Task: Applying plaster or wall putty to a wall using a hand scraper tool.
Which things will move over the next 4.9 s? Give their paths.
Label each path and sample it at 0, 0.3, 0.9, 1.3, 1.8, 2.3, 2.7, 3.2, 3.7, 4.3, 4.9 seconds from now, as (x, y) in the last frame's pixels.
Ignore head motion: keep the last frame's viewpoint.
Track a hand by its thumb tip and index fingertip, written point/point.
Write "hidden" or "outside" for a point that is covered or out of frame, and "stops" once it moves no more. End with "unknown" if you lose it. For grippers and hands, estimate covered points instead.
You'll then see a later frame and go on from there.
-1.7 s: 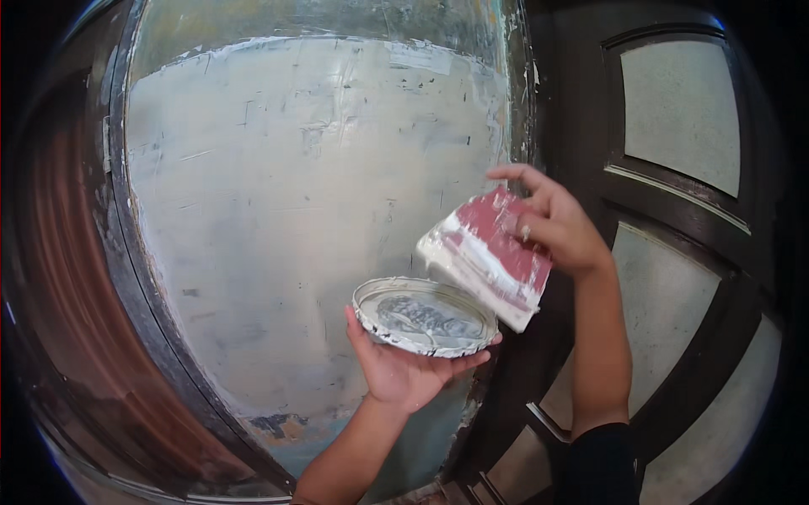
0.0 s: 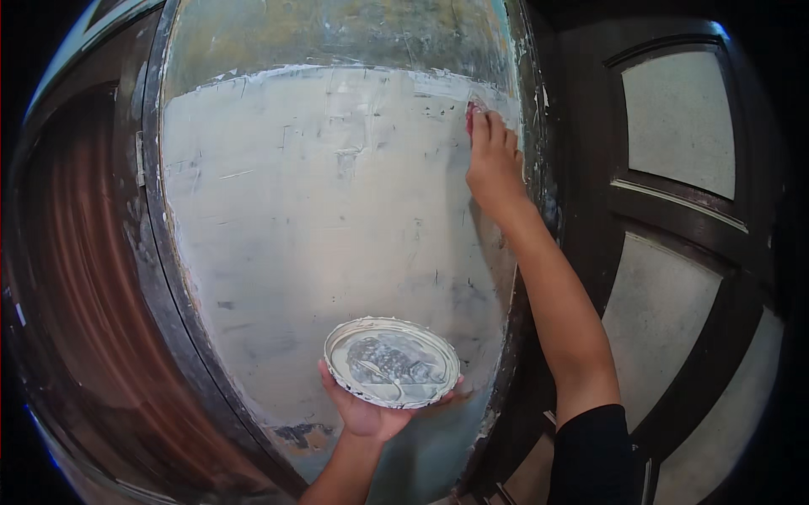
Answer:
red putty scraper: (475, 119) (473, 109) (458, 114) (477, 118) (439, 191) (456, 211) (470, 192) (465, 173) (458, 143) (456, 148) (479, 186)
round lid with putty: (392, 362) (378, 365) (377, 370) (370, 371) (369, 372) (374, 373) (377, 377) (371, 377) (371, 381) (361, 387) (359, 387)
left hand: (306, 361)/(394, 325) (293, 367)/(383, 329) (290, 372)/(378, 331) (285, 378)/(372, 331) (285, 380)/(373, 335) (291, 382)/(377, 336) (296, 382)/(381, 339) (290, 384)/(374, 339) (291, 390)/(375, 344) (284, 400)/(374, 347) (286, 397)/(371, 347)
right hand: (476, 156)/(479, 118) (471, 154)/(472, 110) (469, 150)/(460, 104) (494, 149)/(476, 100) (458, 222)/(436, 182) (473, 239)/(459, 200) (481, 224)/(470, 183) (472, 210)/(453, 169) (472, 179)/(453, 140) (471, 188)/(450, 146) (485, 235)/(473, 192)

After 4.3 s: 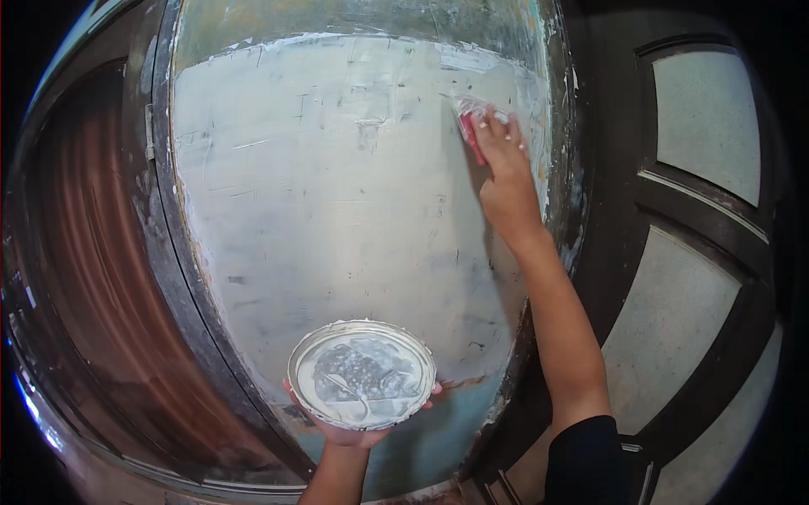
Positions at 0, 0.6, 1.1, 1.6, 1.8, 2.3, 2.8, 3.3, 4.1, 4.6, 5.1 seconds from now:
red putty scraper: (480, 129) (503, 171) (480, 279) (444, 344) (476, 368) (515, 386) (515, 391) (506, 396) (465, 418) (453, 432) (413, 374)
round lid with putty: (362, 374) (360, 373) (364, 375) (359, 401) (369, 433) (432, 447) (446, 447) (442, 445) (404, 457) (386, 458) (354, 452)
left hand: (281, 379)/(379, 333) (285, 376)/(377, 333) (292, 376)/(378, 335) (296, 409)/(367, 363) (296, 442)/(362, 387) (372, 437)/(432, 407) (391, 428)/(461, 407) (391, 422)/(461, 405) (341, 437)/(409, 416) (329, 433)/(395, 416) (308, 430)/(373, 414)
right hand: (495, 172)/(473, 127) (507, 224)/(496, 177) (487, 306)/(479, 269) (445, 373)/(430, 344) (475, 393)/(474, 369) (528, 399)/(530, 379) (527, 401)/(527, 388) (518, 408)/(519, 393) (479, 425)/(468, 414) (466, 442)/(451, 425) (450, 394)/(419, 380)

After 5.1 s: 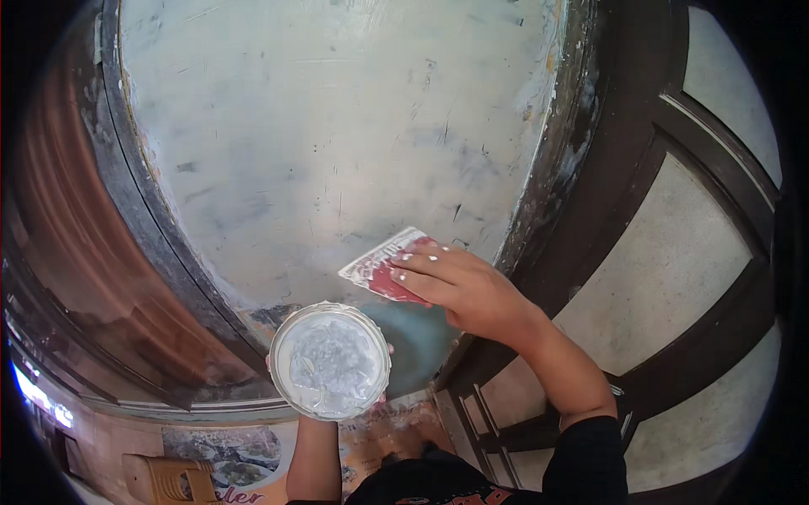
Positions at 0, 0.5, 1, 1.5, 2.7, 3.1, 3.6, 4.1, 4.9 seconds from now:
red putty scraper: (392, 268) (364, 231) (400, 239) (387, 299) (390, 350) (363, 265) (266, 22) (267, 66) (261, 81)
round lid with putty: (329, 361) (351, 350) (364, 340) (337, 331) (375, 323) (356, 324) (313, 342) (289, 343) (288, 349)
left hand: (279, 339)/(348, 315) (276, 360)/(368, 303) (286, 378)/(352, 294) (257, 373)/(309, 287) (300, 314)/(385, 280) (271, 324)/(372, 270) (240, 350)/(316, 297) (217, 357)/(286, 297) (218, 364)/(281, 303)
right hand: (435, 294)/(400, 274) (403, 256)/(372, 239) (451, 248)/(423, 237) (445, 285)/(393, 284) (442, 321)/(394, 335) (398, 249)/(372, 241) (274, 65)/(248, 26) (270, 123)/(243, 88) (261, 131)/(235, 95)

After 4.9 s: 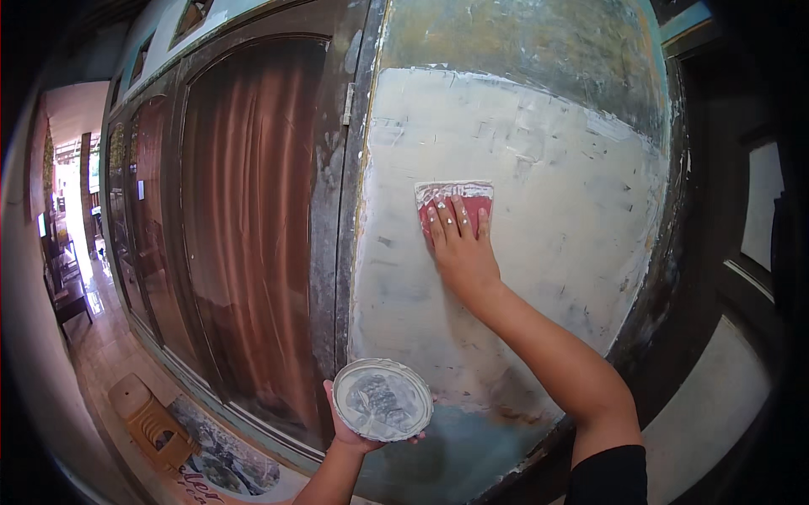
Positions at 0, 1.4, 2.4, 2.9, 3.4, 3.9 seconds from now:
red putty scraper: (454, 207) (482, 390) (435, 432) (433, 444) (440, 436) (448, 437)
round lid with putty: (382, 399) (396, 440) (419, 465) (422, 456) (409, 441) (392, 431)
left hand: (319, 378)/(398, 366) (328, 417)/(405, 401) (370, 425)/(418, 422) (382, 414)/(442, 414) (357, 411)/(412, 404) (343, 426)/(384, 402)
right hand: (441, 242)/(433, 208) (502, 404)/(496, 379) (439, 406)/(434, 392) (428, 423)/(417, 408) (441, 416)/(429, 400) (442, 414)/(424, 401)

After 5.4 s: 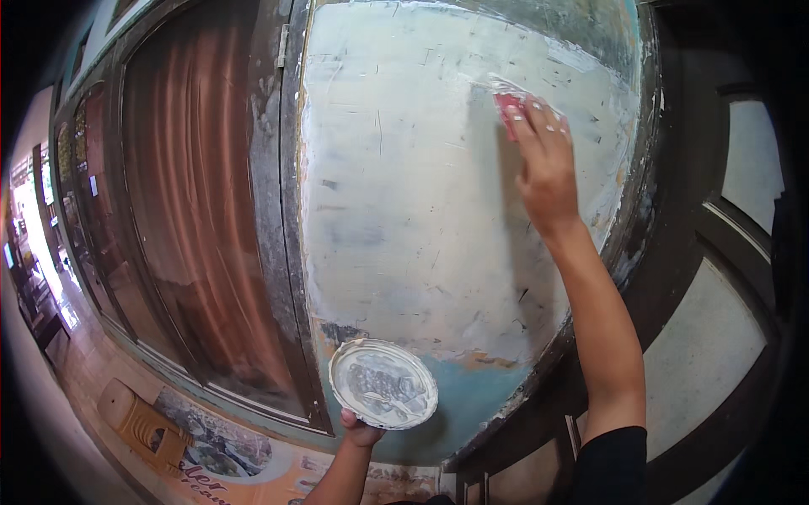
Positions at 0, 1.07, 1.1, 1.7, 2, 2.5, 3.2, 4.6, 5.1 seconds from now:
red putty scraper: (518, 109) (510, 121) (507, 127) (504, 136) (508, 131) (495, 150) (522, 118) (467, 390) (458, 389)
round lid with putty: (383, 384) (378, 385) (378, 385) (375, 382) (367, 381) (365, 380) (366, 379) hidden hidden
left hand: (339, 413)/(365, 362) (335, 409)/(360, 363) (336, 410)/(360, 363) (334, 406)/(358, 357) (325, 407)/(351, 355) stops
right hand: (530, 144)/(520, 111) (499, 155)/(487, 118) (495, 161)/(483, 125) (491, 172)/(482, 136) (489, 171)/(482, 135) (482, 182)/(475, 151) (504, 158)/(496, 123) (485, 361)/(469, 354) (470, 358)/(457, 354)

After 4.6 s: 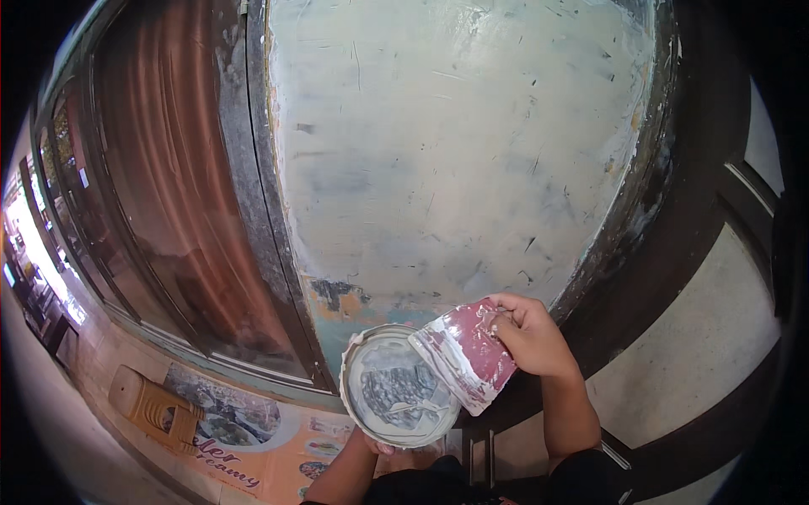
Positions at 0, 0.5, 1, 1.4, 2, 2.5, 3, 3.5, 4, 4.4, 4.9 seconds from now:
red putty scraper: (468, 352) (458, 351) (459, 346) (450, 352) (424, 358) (418, 386) (447, 376) (490, 292) (637, 98) (599, 82) (606, 75)
round lid with putty: hidden hidden hidden hidden hidden hidden hidden (424, 325) (472, 286) (467, 294) (433, 301)
right hand: (488, 319)/(470, 312) (470, 317)/(456, 312) (471, 319)/(455, 311) (459, 332)/(448, 316) (430, 337)/(423, 326) (420, 360)/(406, 351) (434, 348)/(417, 345) (499, 246)/(478, 254) (661, 92)/(653, 85) (598, 116)/(603, 78) (599, 110)/(605, 70)

